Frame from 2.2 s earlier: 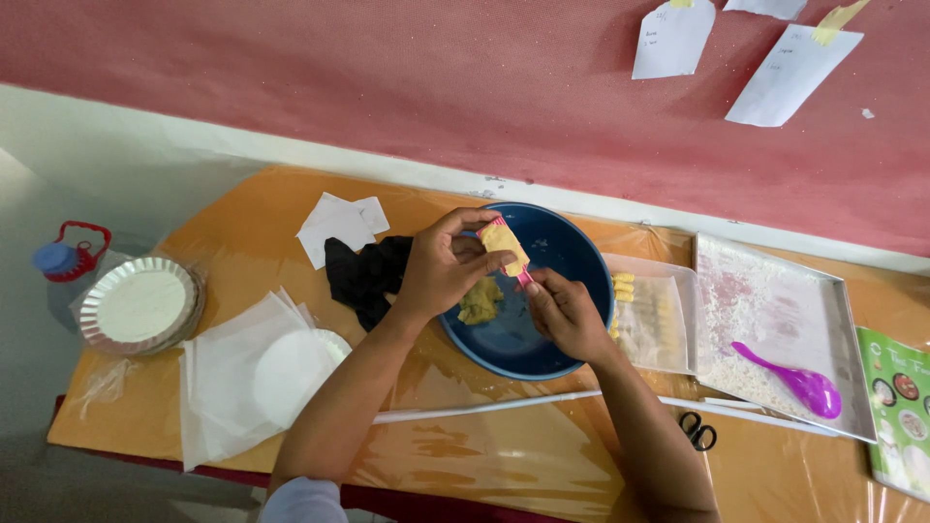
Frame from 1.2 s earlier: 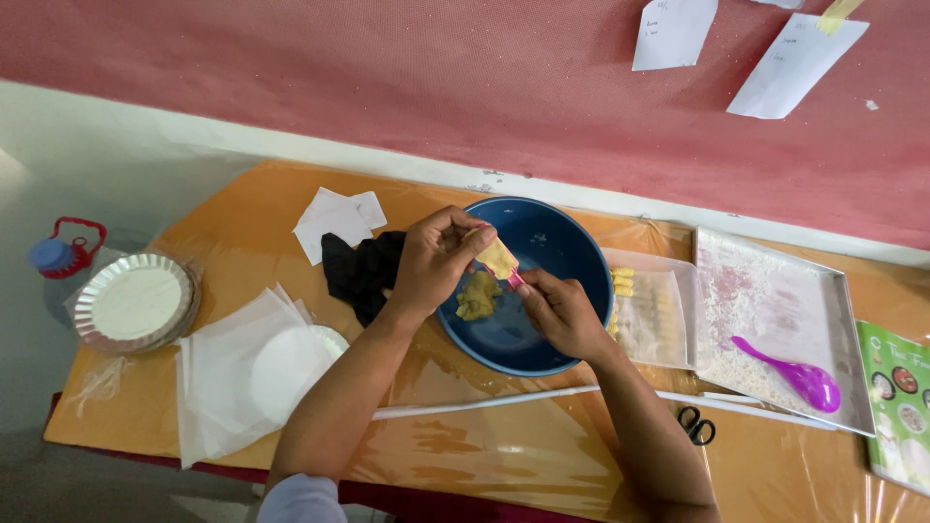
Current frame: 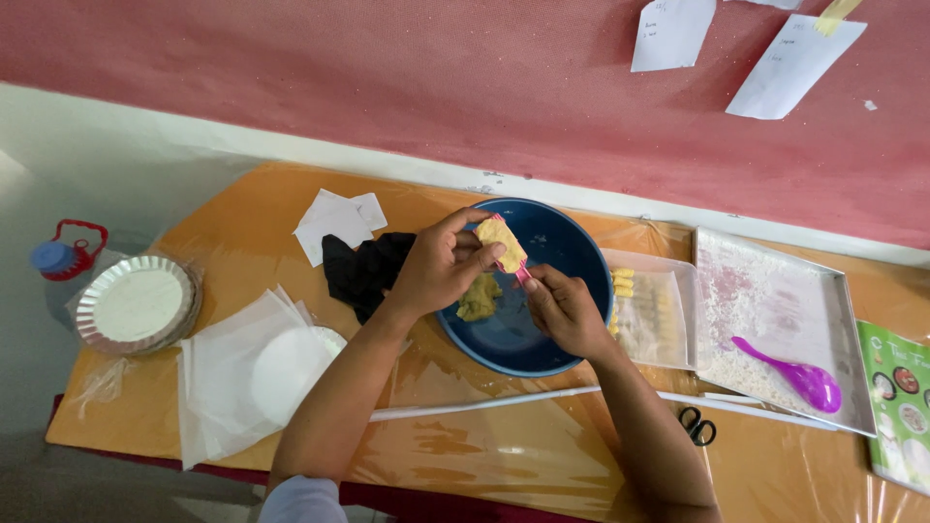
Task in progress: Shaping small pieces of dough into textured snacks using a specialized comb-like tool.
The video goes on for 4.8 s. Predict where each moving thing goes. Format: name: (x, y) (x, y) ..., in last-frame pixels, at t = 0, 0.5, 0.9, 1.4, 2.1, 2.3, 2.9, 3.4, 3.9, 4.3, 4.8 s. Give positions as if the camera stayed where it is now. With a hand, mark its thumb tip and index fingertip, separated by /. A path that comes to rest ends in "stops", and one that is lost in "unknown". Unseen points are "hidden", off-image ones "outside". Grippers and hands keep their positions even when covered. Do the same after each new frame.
left hand: (502, 249)/(500, 219) (507, 251)/(505, 235) (512, 251)/(506, 233) (519, 262)/(505, 234) (522, 266)/(506, 232) (520, 267)/(506, 238) (519, 259)/(506, 231) (519, 261)/(508, 241) (515, 255)/(504, 242) (521, 260)/(500, 238) (521, 261)/(502, 236)

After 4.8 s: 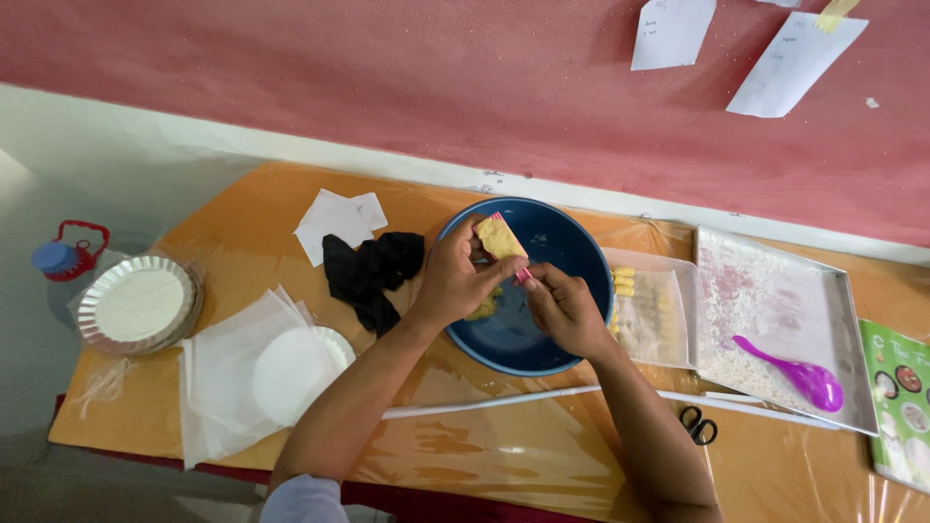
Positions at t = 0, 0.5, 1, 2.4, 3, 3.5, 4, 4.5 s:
pink ridged comb tool: (506, 248) (557, 216) (559, 216) (514, 241) (519, 241) (512, 245) stops
flattened yellow dough piece: (500, 240) (555, 207) (558, 206) (509, 232) (513, 232) (507, 238) stops
left hand: (521, 260)/(503, 236) (541, 290)/(539, 216) (555, 311)/(548, 230) (528, 255)/(528, 240) (533, 260)/(535, 253) (531, 255)/(522, 270) (529, 253)/(494, 283) (528, 259)/(515, 269)
right hand: (531, 283)/(514, 286) (568, 253)/(549, 256) (564, 251)/(549, 254) (536, 275)/(518, 284) (541, 273)/(522, 282) (533, 280)/(518, 287) stops

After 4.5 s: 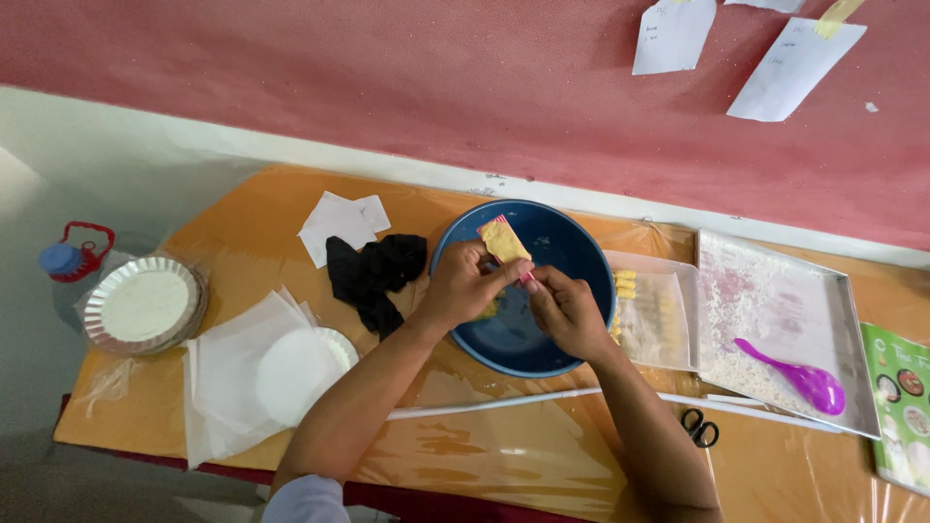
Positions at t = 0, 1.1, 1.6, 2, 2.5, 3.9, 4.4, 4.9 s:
flattened yellow dough piece: (504, 243) (507, 237) (500, 240) (497, 243) (494, 242) (492, 237) (489, 240) (491, 228)
left hand: (530, 261)/(517, 271) (529, 272)/(493, 190) (523, 264)/(469, 173) (529, 276)/(479, 179) (522, 264)/(477, 175) (514, 251)/(482, 181) (513, 255)/(474, 178) (500, 235)/(469, 177)

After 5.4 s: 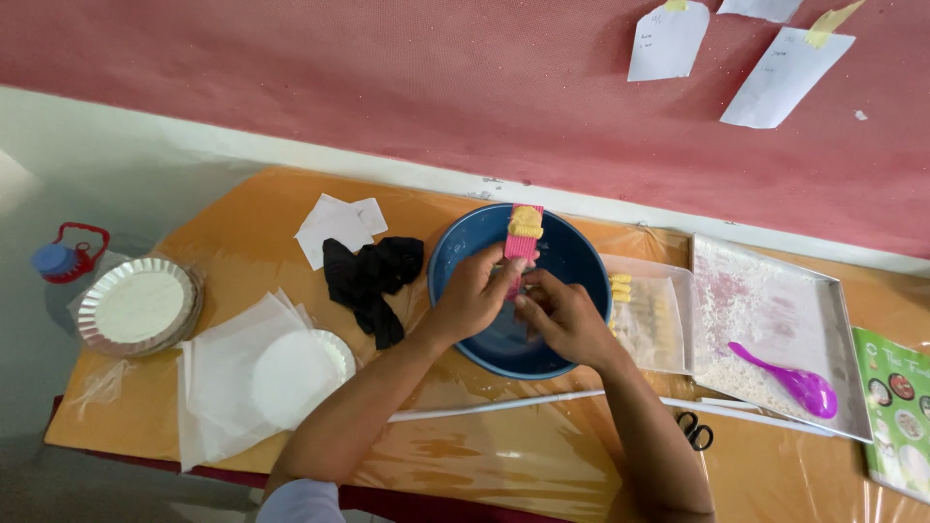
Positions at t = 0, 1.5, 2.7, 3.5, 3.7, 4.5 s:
pink ridged comb tool: (522, 243) (520, 281) (528, 274) (523, 249) (509, 239) (501, 216)
flattened yellow dough piece: (526, 222) (551, 270) (626, 308) (620, 308) (620, 308) hidden
left hand: (527, 256)/(533, 263) (495, 288)/(481, 306) (505, 300)/(495, 307) (497, 272)/(487, 286) (486, 266)/(473, 277) (486, 241)/(478, 246)
right hand: (517, 300)/(513, 290) (546, 281)/(567, 260) (625, 315)/(627, 302) (621, 314)/(619, 305) (627, 309)/(624, 295) (513, 292)/(489, 268)

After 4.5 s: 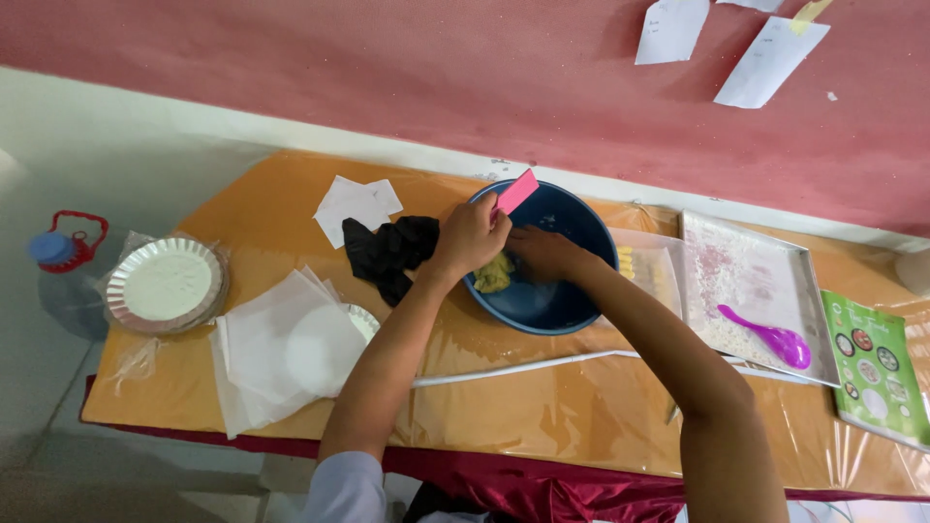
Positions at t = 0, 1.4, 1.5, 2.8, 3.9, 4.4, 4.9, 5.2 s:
pink ridged comb tool: (516, 193) (526, 204) (519, 200) (589, 238) (583, 217) (582, 223) (583, 228) (585, 231)
small yellow dough lump: hidden hidden hidden (603, 238) (585, 217) (584, 223) (578, 230) (585, 232)
left hand: (502, 216)/(493, 222) (510, 226)/(502, 228) (509, 225)/(506, 215) (574, 258)/(578, 256) (563, 242)/(568, 239) (563, 245)/(560, 243) (561, 246)/(549, 264) (571, 244)/(569, 253)
right hand: (523, 267)/(498, 246) (534, 256)/(530, 254) (542, 226)/(540, 216) (592, 241)/(615, 231) (617, 233)/(637, 193) (581, 219)/(565, 248) (565, 228)/(550, 252) (587, 228)/(556, 246)

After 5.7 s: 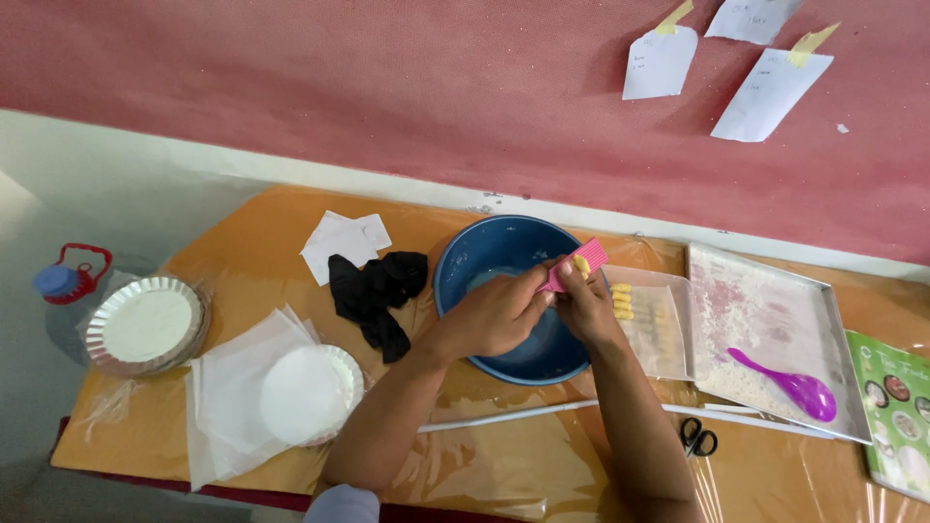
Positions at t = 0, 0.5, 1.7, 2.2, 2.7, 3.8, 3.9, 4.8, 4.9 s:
left hand: (553, 286)/(559, 278) (549, 287)/(554, 277) (555, 285)/(559, 272) (559, 287)/(566, 266) (551, 284)/(557, 276) (552, 295)/(556, 298) (552, 293)/(558, 299) (559, 295)/(559, 314) (557, 294)/(555, 315)
right hand: (561, 262)/(562, 287) (572, 263)/(555, 288) (569, 259)/(560, 276) (577, 275)/(566, 283) (575, 258)/(553, 252) (574, 272)/(559, 289) (572, 272)/(552, 298) (560, 281)/(553, 307) (587, 279)/(551, 303)

